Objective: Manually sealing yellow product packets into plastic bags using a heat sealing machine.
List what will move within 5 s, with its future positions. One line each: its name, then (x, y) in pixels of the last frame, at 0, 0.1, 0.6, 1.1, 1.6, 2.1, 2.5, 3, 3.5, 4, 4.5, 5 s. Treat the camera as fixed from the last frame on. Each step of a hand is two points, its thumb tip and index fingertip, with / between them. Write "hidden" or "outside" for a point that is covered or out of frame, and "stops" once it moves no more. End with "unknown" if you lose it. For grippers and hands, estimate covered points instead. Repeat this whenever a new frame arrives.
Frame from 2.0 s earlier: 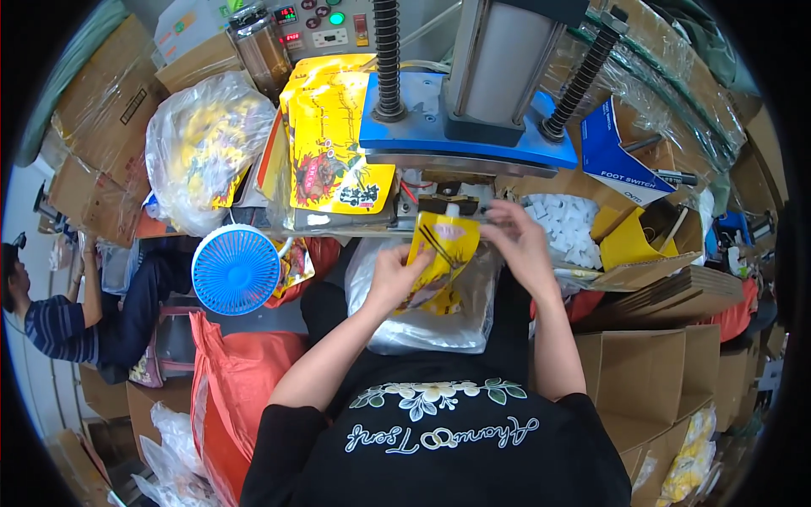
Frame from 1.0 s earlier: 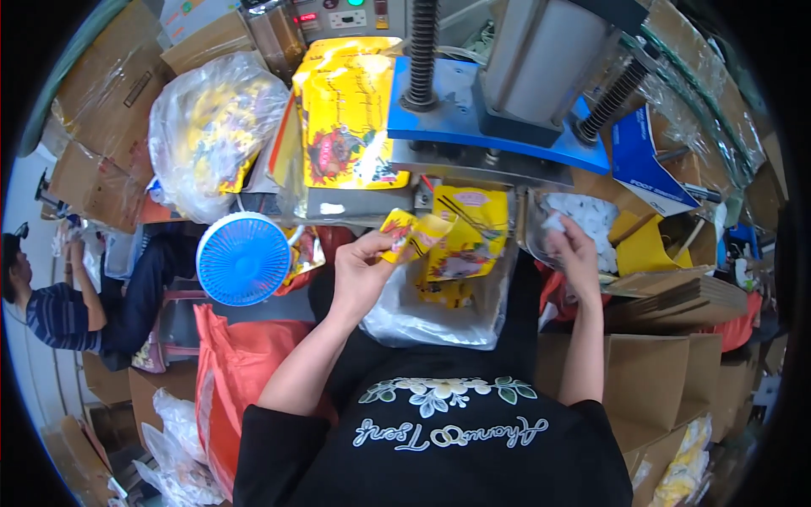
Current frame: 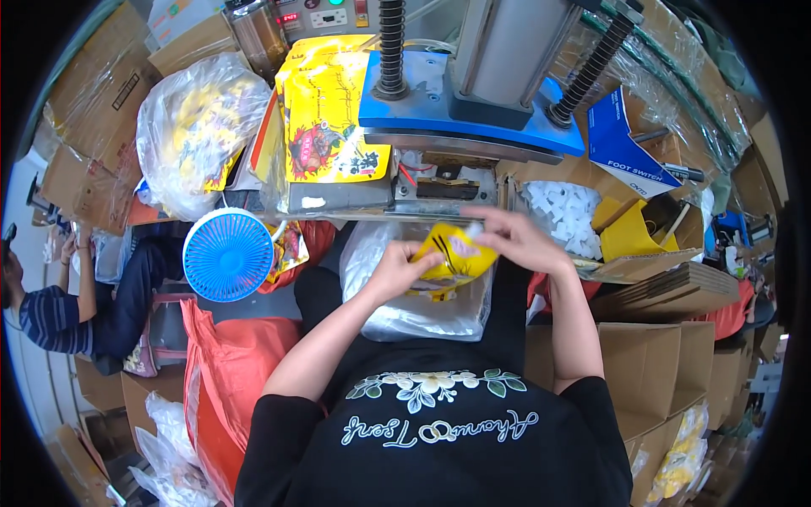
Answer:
yellow printed pouch: (452, 256) (440, 242) (439, 226) (439, 226) hidden hidden hidden hidden hidden hidden hidden hidden
yellow printed pouch: (331, 119) (331, 119) (331, 119) (381, 220) (437, 239) (443, 224) (443, 224) hidden hidden hidden hidden hidden
yellow printed pouch: hidden hidden hidden (325, 121) (325, 121) (325, 121) (358, 198) (431, 255) (440, 250) (441, 228) (441, 228) hidden
yellow printed pouch: hidden hidden hidden hidden hidden hidden (328, 120) (328, 120) (328, 120) (328, 120) (358, 195) (438, 265)
white plastic spout: (474, 229) (456, 193) hidden hidden hidden hidden hidden hidden hidden hidden hidden hidden
white plastic spout: hidden hidden hidden (495, 211) (445, 184) hidden hidden hidden hidden hidden hidden hidden
white plastic spout: hidden hidden hidden hidden hidden hidden (528, 216) (459, 232) (458, 212) hidden hidden hidden
white plastic spout: hidden hidden hidden hidden hidden hidden hidden hidden hidden hidden (542, 212) (460, 237)
left hand: (439, 257)/(438, 260) (439, 235)/(439, 241) (385, 184)/(372, 167) (375, 242)/(373, 235) (429, 236)/(429, 244) (387, 185)/(375, 168) (355, 221)/(350, 219) (408, 264)/(409, 262) (424, 241)/(426, 247) (411, 195)/(412, 192) (346, 221)/(346, 215) (424, 266)/(423, 271)
right hand: (481, 238)/(472, 222) (498, 213)/(494, 192) (532, 202)/(535, 191) (494, 219)/(499, 207) (497, 213)/(504, 189) (533, 233)/(536, 219) (521, 221)/(529, 209) (453, 241)/(463, 229) (459, 224)/(468, 199) (526, 211)/(526, 204) (537, 213)/(537, 204) (460, 250)/(458, 228)

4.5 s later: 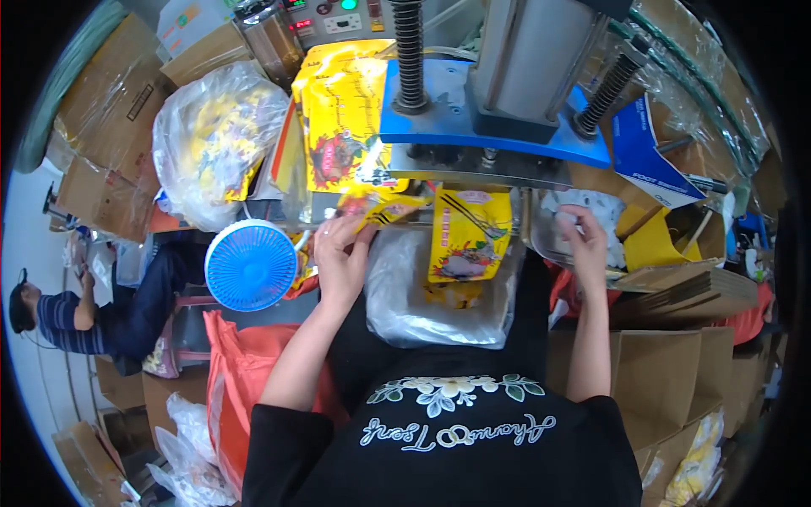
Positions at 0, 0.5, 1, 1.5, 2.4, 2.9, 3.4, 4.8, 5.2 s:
yellow printed pouch: (380, 205) (461, 275) (465, 242) (472, 238) hidden hidden hidden hidden hidden
yellow printed pouch: (347, 127) (347, 127) (347, 127) (375, 202) (465, 239) (473, 236) hidden hidden hidden
yellow printed pouch: hidden hidden hidden hidden (346, 129) (371, 190) (458, 283) hidden hidden
yellow printed pouch: hidden hidden hidden hidden hidden hidden (348, 128) (453, 273) (471, 243)
white plastic spout: (565, 219) (483, 247) hidden hidden hidden hidden hidden hidden hidden
white plastic spout: hidden hidden hidden hidden hidden (584, 223) (478, 259) hidden hidden
left hand: (369, 231)/(368, 225) (447, 275)/(446, 280) (447, 212)/(451, 217) (369, 229)/(367, 222) (452, 211)/(458, 221) (370, 225)/(366, 212) (441, 281)/(440, 280) (437, 281)/(434, 278) (455, 222)/(459, 230)
right hand: (560, 221)/(560, 211) (484, 261)/(481, 238) (552, 208)/(552, 192) (556, 216)/(556, 200) (581, 237)/(589, 224) (580, 226)/(582, 216) (479, 267)/(478, 247) (478, 262)/(480, 244) (571, 225)/(582, 212)

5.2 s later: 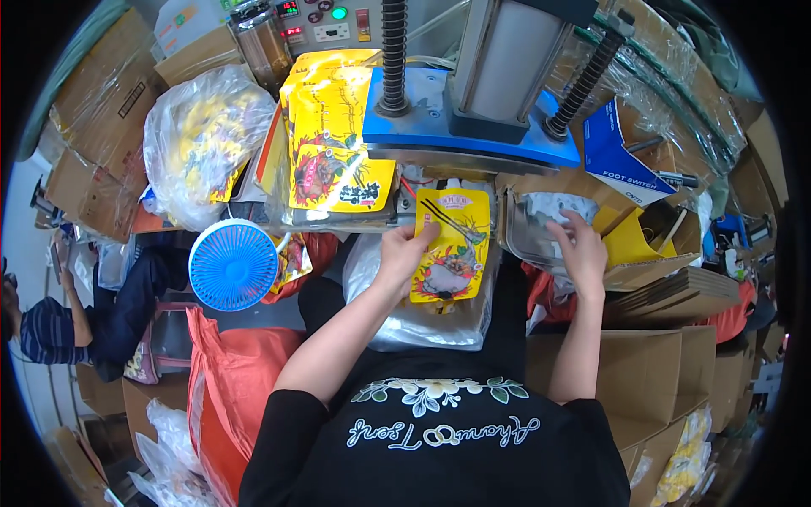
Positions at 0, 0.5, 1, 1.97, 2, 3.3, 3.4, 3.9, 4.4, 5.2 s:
yellow printed pouch: (336, 146) (342, 173) (426, 269) (450, 242) (450, 242) hidden hidden hidden hidden hidden
yellow printed pouch: hidden hidden (333, 129) (342, 153) (342, 168) (448, 250) (442, 249) (443, 229) (443, 229) hidden
yellow printed pouch: hidden hidden hidden hidden hidden (333, 138) (333, 138) (333, 138) (386, 235) (438, 241)
white plastic spout: hidden (547, 225) (451, 260) hidden hidden hidden hidden hidden hidden hidden
white plastic spout: hidden hidden hidden (553, 220) (554, 220) (468, 220) (458, 197) hidden hidden hidden
white plastic spout: hidden hidden hidden hidden hidden hidden hidden hidden (473, 231) (459, 213)
left hand: (435, 224)/(439, 232) (361, 227)/(352, 201) (413, 281)/(409, 278) (365, 224)/(351, 189) (358, 223)/(347, 197) (431, 248)/(434, 253) (432, 236)/(435, 244) (385, 193)/(378, 181) (392, 254)/(391, 251) (427, 211)/(421, 212)
right hand: (548, 227)/(559, 215) (547, 230)/(552, 221) (464, 257)/(463, 246) (552, 221)/(551, 209) (552, 224)/(552, 210) (469, 228)/(473, 210) (488, 215)/(495, 198) (527, 210)/(528, 201) (482, 235)/(483, 221) (546, 226)/(552, 216)

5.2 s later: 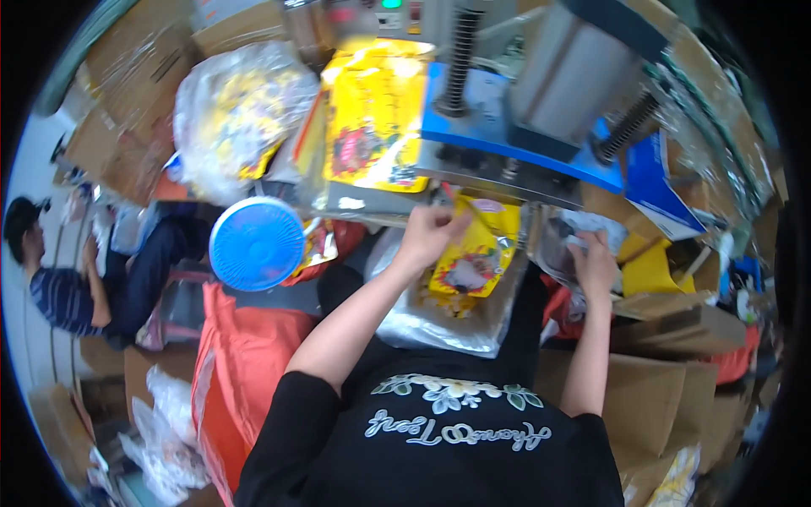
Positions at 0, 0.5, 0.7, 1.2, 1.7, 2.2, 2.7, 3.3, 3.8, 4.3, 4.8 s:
yellow printed pouch: (376, 127) (408, 195) (455, 246) (477, 279) (481, 251) (484, 247) hidden hidden hidden hidden hidden
yellow printed pouch: hidden (382, 120) (382, 120) (382, 120) (382, 120) (398, 186) (473, 281) (487, 244) (487, 244) hidden hidden
yellow printed pouch: hidden hidden hidden hidden hidden hidden (384, 126) (384, 126) (435, 214) (478, 261) (484, 238)
white plastic spout: (499, 221) (492, 209) (489, 205) hidden hidden hidden hidden hidden hidden hidden hidden
white plastic spout: hidden hidden hidden hidden (562, 238) (561, 235) (490, 253) hidden hidden hidden hidden
white plastic spout: hidden hidden hidden hidden hidden hidden hidden hidden (574, 232) (491, 217) hidden
left hand: (467, 215)/(460, 215) (398, 219)/(398, 212) (441, 259)/(441, 255) (462, 282)/(459, 280) (474, 222)/(476, 227) (385, 212)/(383, 205) (446, 278)/(446, 277) (449, 212)/(442, 206) (413, 236)/(412, 230) (462, 251)/(459, 263) (442, 198)/(439, 194)
right hand: (577, 245)/(584, 237) (589, 242)/(595, 229) (565, 237)/(578, 220) (495, 277)/(493, 253) (563, 241)/(566, 231) (560, 241)/(566, 229) (492, 262)/(495, 248) (583, 246)/(594, 235) (574, 241)/(576, 228) (524, 244)/(527, 223) (579, 252)/(585, 244)

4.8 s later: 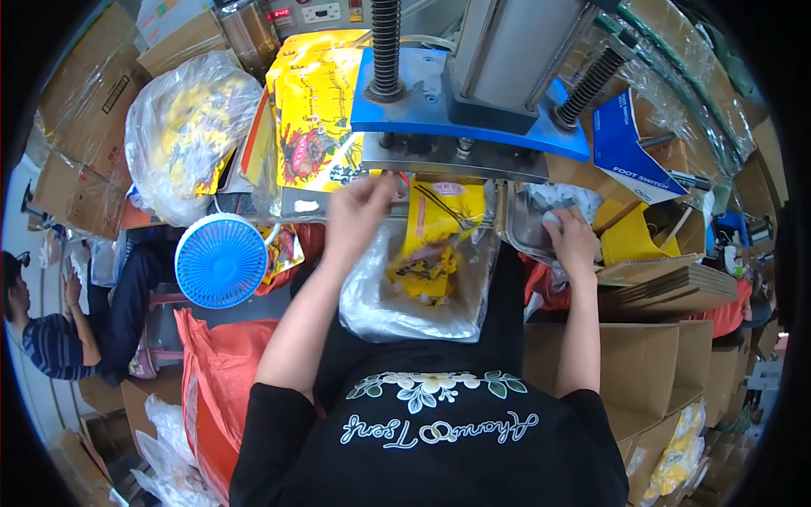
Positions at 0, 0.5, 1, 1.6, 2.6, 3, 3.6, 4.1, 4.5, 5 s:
yellow printed pouch: (321, 127) (383, 223) (439, 243) (447, 215) hidden hidden hidden hidden hidden hidden
yellow printed pouch: hidden (321, 117) (321, 117) (321, 117) (442, 251) (437, 237) (444, 229) hidden hidden hidden
yellow printed pouch: hidden hidden hidden hidden (320, 119) (320, 119) (388, 213) (439, 249) (440, 237) (450, 229)
yellow printed pouch: hidden hidden hidden hidden hidden hidden (320, 117) (320, 117) (320, 117) (357, 190)
white plastic spout: (551, 219) (505, 214) (449, 187) hidden hidden hidden hidden hidden hidden hidden
white plastic spout: hidden hidden hidden (536, 240) (454, 203) hidden hidden hidden hidden hidden
white plastic spout: hidden hidden hidden hidden hidden (538, 200) (518, 212) (452, 200) hidden hidden
left hand: (396, 189)/(392, 184) (372, 241)/(371, 237) (430, 236)/(432, 244) (368, 181)/(338, 143) (430, 246)/(428, 253) (419, 204)/(422, 208) (374, 237)/(372, 232) (428, 247)/(427, 255) (422, 206)/(422, 205) (340, 214)/(339, 211)
right hand: (551, 224)/(557, 215) (507, 222)/(508, 209) (513, 218)/(520, 191) (534, 248)/(534, 229) (487, 229)/(489, 202) (546, 207)/(553, 193) (528, 216)/(525, 209) (482, 221)/(481, 202) (529, 206)/(530, 192) (526, 212)/(527, 198)

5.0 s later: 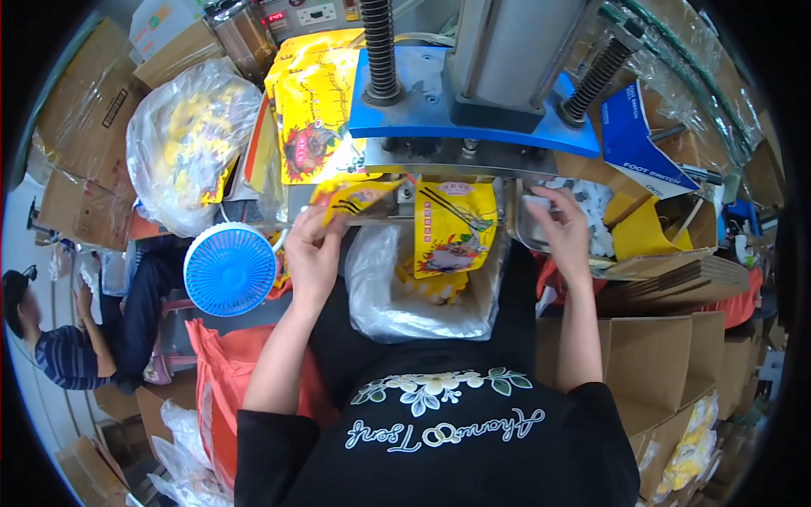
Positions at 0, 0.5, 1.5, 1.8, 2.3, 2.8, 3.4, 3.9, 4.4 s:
yellow printed pouch: (355, 195) (443, 256) (453, 229) hidden hidden hidden hidden hidden hidden
yellow printed pouch: (319, 120) (319, 120) (350, 197) (419, 248) (454, 237) (451, 219) hidden hidden hidden
yellow printed pouch: hidden hidden (317, 122) (317, 122) (317, 122) (321, 147) (440, 271) (450, 234) (453, 229)
yellow printed pouch: hidden hidden hidden hidden hidden hidden (320, 140) (320, 140) (349, 192)
white plastic spout: (535, 202) (463, 226) hidden hidden hidden hidden hidden hidden hidden
white plastic spout: hidden hidden (568, 205) (471, 237) hidden hidden hidden hidden hidden
white plastic spout: hidden hidden hidden hidden hidden (542, 199) (463, 253) hidden hidden
left hand: (341, 219)/(340, 216) (425, 260)/(421, 267) (340, 223)/(339, 218) (413, 265)/(410, 261) (437, 213)/(442, 222) (363, 207)/(339, 174) (422, 276)/(420, 271) (436, 207)/(441, 218) (340, 223)/(337, 219)
right hand: (530, 208)/(531, 193) (471, 238)/(471, 215) (566, 211)/(570, 200) (484, 244)/(473, 225) (539, 193)/(537, 182) (540, 203)/(543, 188) (467, 261)/(464, 242) (549, 235)/(556, 228) (547, 219)/(547, 205)

